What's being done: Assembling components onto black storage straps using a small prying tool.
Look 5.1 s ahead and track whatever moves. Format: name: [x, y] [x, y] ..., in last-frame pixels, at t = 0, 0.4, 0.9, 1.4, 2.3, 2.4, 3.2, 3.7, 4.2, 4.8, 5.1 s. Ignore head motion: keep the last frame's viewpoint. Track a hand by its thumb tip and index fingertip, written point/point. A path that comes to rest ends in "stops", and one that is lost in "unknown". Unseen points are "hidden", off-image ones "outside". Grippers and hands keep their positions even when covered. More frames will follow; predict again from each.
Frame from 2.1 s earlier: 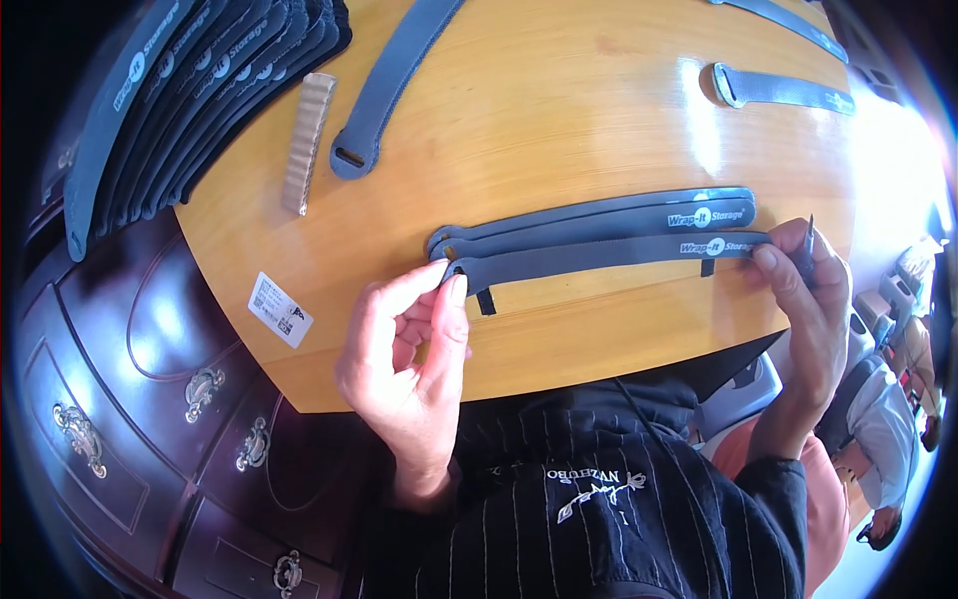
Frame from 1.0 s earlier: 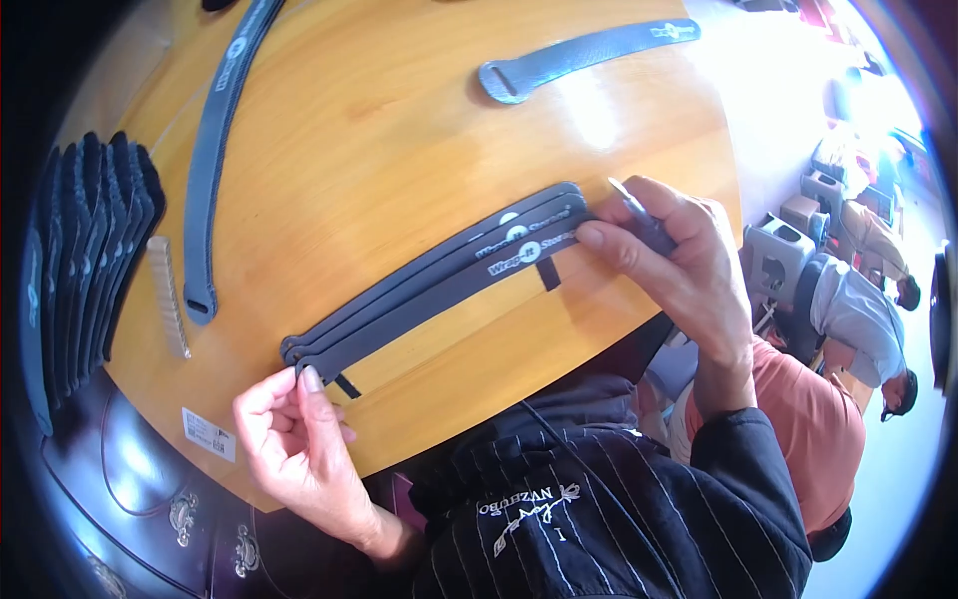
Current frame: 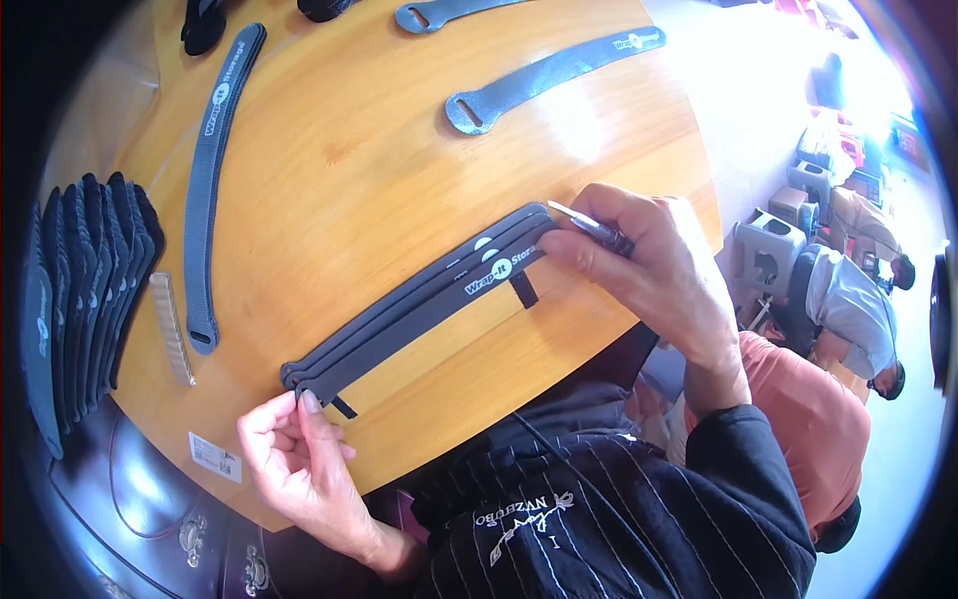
small prying screwdriver with purple handle: [594, 229] [602, 203] [608, 229] [482, 264] [605, 111] [614, 119] [633, 288] [646, 255] [658, 238] [653, 229] [654, 229]
black storage strap: [554, 70] [554, 70] [554, 70] [554, 70] [562, 110] [562, 122] [465, 379] [432, 359] [436, 343] [429, 334] [433, 333]
left hand: [304, 394]/[292, 400] [304, 393]/[295, 394] [340, 437]/[308, 394] [444, 383]/[383, 310] [515, 370]/[514, 324] [515, 373]/[513, 327] [374, 441]/[365, 415] [329, 420]/[309, 402] [333, 411]/[308, 396] [330, 400]/[310, 395] [330, 397]/[311, 397]
right hand: [551, 246]/[579, 240] [554, 235]/[579, 218] [551, 256]/[576, 242] [471, 283]/[507, 259] [592, 143]/[598, 116] [598, 148]/[605, 124] [590, 316]/[601, 296] [589, 293]/[593, 277] [602, 267]/[607, 255] [598, 255]/[604, 250] [595, 253]/[601, 248]

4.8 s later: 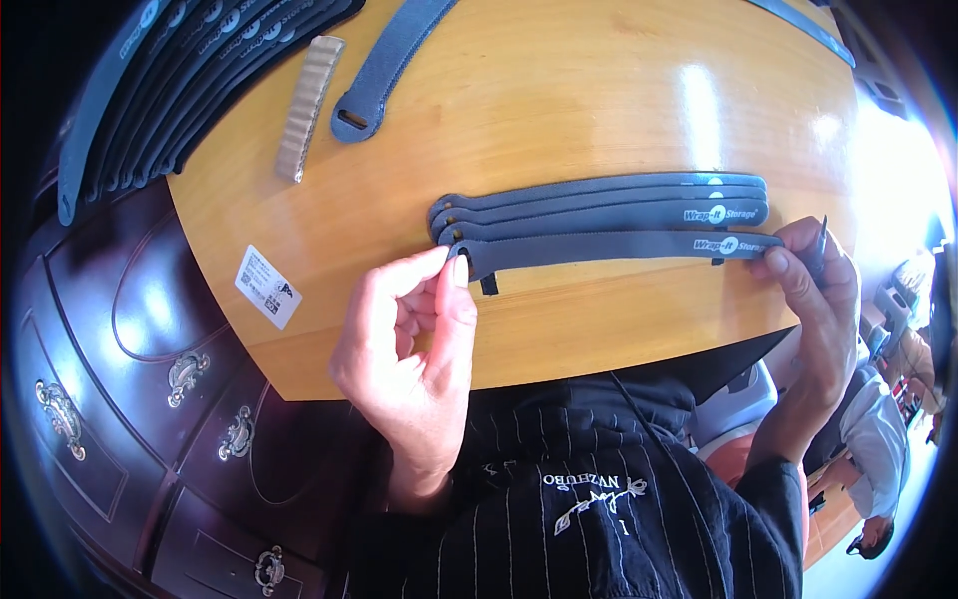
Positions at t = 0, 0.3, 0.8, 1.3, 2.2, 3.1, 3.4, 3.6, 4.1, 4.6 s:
small prying screwdriver with purple handle: [819, 253] [819, 254] [795, 245] [787, 238] [782, 232] [807, 230] [804, 221] [826, 266] [653, 200] [798, 39]
black storage strap: [611, 244] [615, 245] [616, 238] [605, 236] [606, 235] [611, 240] [601, 236] [603, 225] stops
left hand: [458, 269]/[438, 254] [457, 267]/[438, 256] [437, 260]/[422, 260] unknown
right hand: [771, 251]/[772, 251] [769, 249]/[771, 248] [748, 244]/[753, 249] [744, 238]/[752, 243] [742, 231]/[756, 241] [754, 226]/[767, 224] [752, 223]/[760, 219] [758, 246]/[763, 243] [641, 228]/[652, 235] [784, 54]/[786, 46]

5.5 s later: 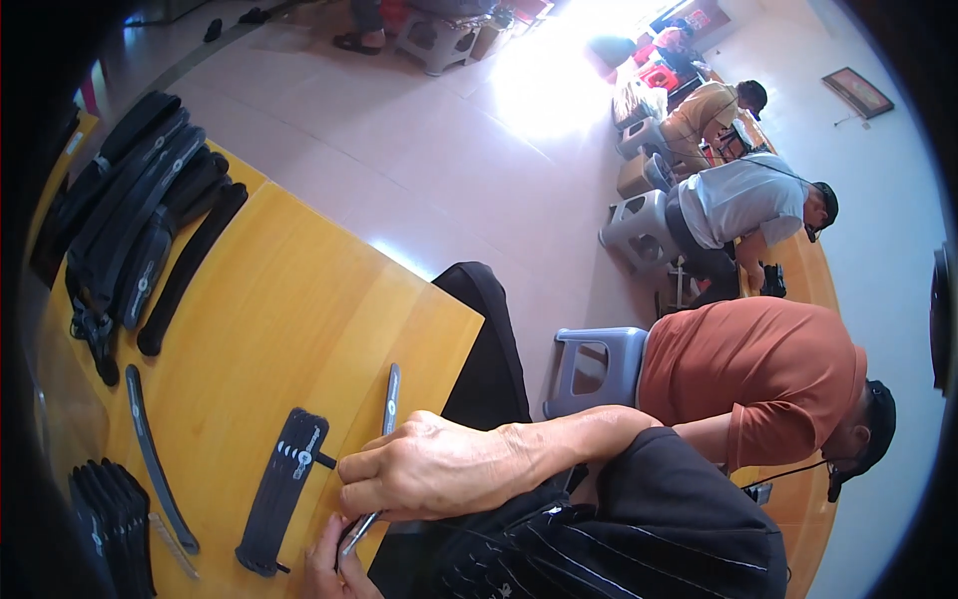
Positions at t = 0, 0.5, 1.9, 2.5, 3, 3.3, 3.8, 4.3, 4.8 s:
small prying screwdriver with purple handle: [358, 532] [393, 463] [365, 377] [367, 373] [373, 376] [370, 385] [365, 393] [359, 392] [357, 390]
black storage strap: [391, 412] [333, 529] [302, 510] [301, 507] [302, 501] [299, 497] stops
left hand: [339, 544]/[319, 516] [313, 594]/[318, 577] [280, 569]/[268, 568] [280, 566]/[270, 570] [281, 562]/[273, 570] [273, 569]/[271, 577] stops
right hand: [386, 518]/[378, 497] [388, 486]/[383, 466] [358, 411]/[369, 400] [358, 408]/[369, 401] [359, 413]/[368, 405] [347, 423]/[359, 409] [345, 426]/[361, 409] stops

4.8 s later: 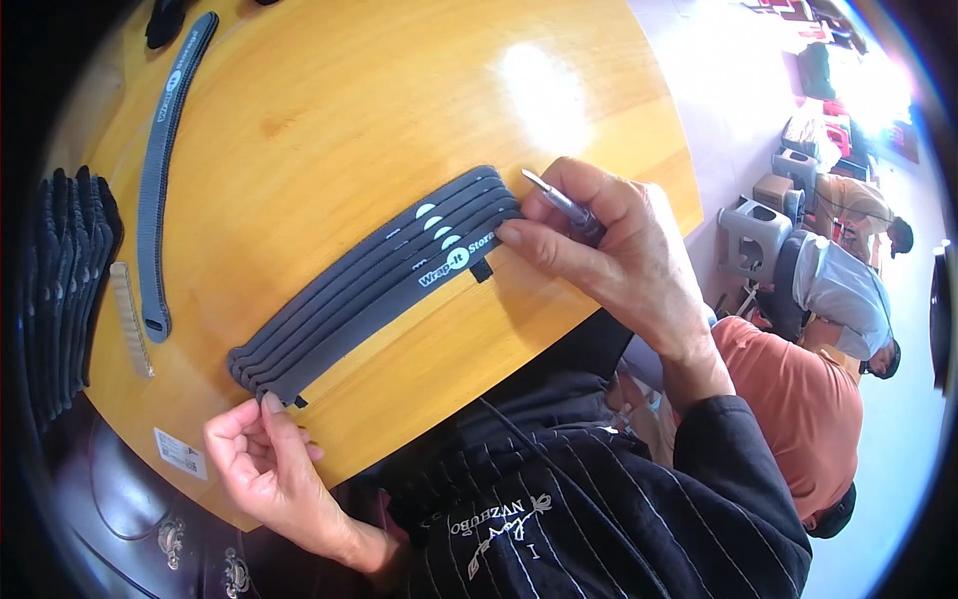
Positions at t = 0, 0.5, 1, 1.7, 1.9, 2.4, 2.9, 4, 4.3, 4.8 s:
small prying screwdriver with purple handle: [564, 205] [551, 191] [599, 158] [434, 297] [435, 276] [543, 186] hidden [474, 419] [498, 477] [467, 472]
thin stack of black storage straps: [157, 172] [157, 172] [157, 172] [157, 172] [157, 172] [157, 172] [173, 155] [327, 406] [384, 527] [413, 519]
left hand: [265, 396]/[258, 409] [268, 398]/[252, 404] [284, 383]/[270, 398] [415, 403]/[345, 333] [411, 388]/[335, 314] [251, 383]/[193, 353] [184, 297]/[148, 287] [434, 518]/[443, 443] [503, 522]/[492, 451] [530, 517]/[508, 462]
right hand: [511, 233]/[543, 222] [509, 228]/[539, 209] [534, 212]/[563, 198] [422, 315]/[447, 288] [410, 302]/[442, 271] [460, 249]/[512, 238] unknown

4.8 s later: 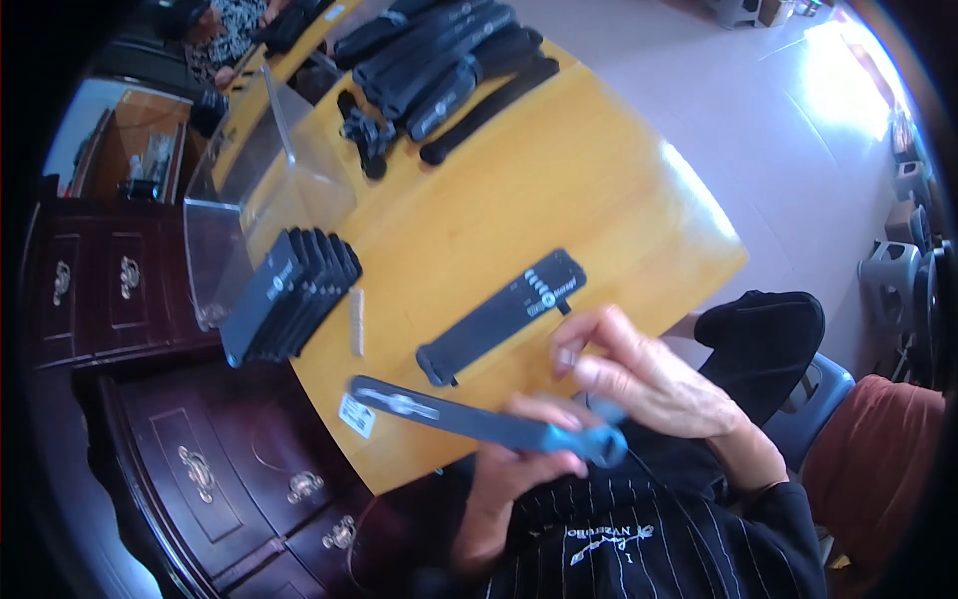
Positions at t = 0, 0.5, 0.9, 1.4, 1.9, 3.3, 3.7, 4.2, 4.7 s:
small prying screwdriver with purple handle: [521, 396] [506, 391] [513, 391] [526, 386] [529, 391] [516, 374] [516, 352] [526, 335] [530, 320]
thin stack of black storage straps: [486, 427] [436, 417] [439, 420] [454, 422] [466, 431] [495, 424] [498, 423] [514, 417] [522, 415]
left hand: [570, 468]/[562, 420] [456, 405]/[424, 377] [471, 399]/[434, 382] [487, 393]/[445, 380] [492, 406]/[451, 388] [501, 384]/[474, 391] [512, 363]/[472, 376] [526, 355]/[492, 367] [530, 352]/[503, 359]
right hand: [579, 377]/[570, 360] [541, 413]/[521, 379] [548, 407]/[520, 374] [559, 402]/[535, 373] [559, 409]/[536, 376] [534, 395]/[517, 370] [549, 380]/[530, 347] [551, 368]/[538, 325] [554, 349]/[540, 305]

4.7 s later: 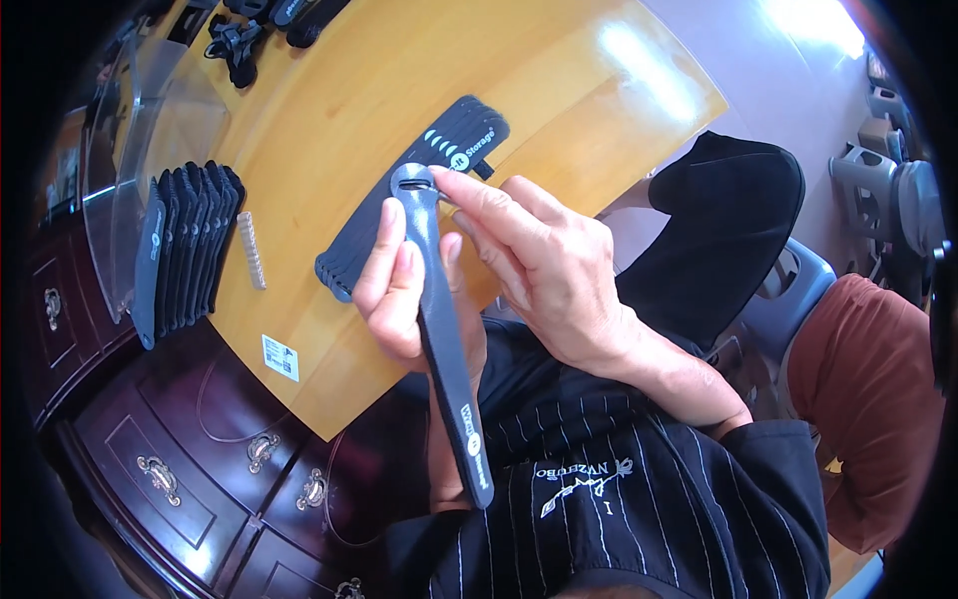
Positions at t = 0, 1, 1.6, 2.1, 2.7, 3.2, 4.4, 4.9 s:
small prying screwdriver with purple handle: [440, 195] hidden [502, 238] hidden hidden [499, 213] [581, 366] [691, 118]
thin stack of black storage straps: [440, 326] [311, 293] [323, 279] [284, 223] [297, 220] [300, 233] [432, 155] [507, 263]
black storage strap: hidden hidden hidden hidden hidden hidden [433, 143] [486, 55]
left hand: [446, 238]/[407, 252] [369, 272]/[341, 219] [484, 255]/[421, 220] [443, 227]/[411, 190] [433, 245]/[468, 260] [423, 281]/[452, 253] [464, 364]/[525, 304] [495, 316]/[554, 329]
right hand: [480, 230]/[449, 172] [551, 246]/[475, 215] [554, 252]/[492, 210] [536, 264]/[474, 203] [524, 238]/[461, 185] [469, 315]/[436, 223] [502, 415]/[550, 363] [565, 261]/[543, 132]

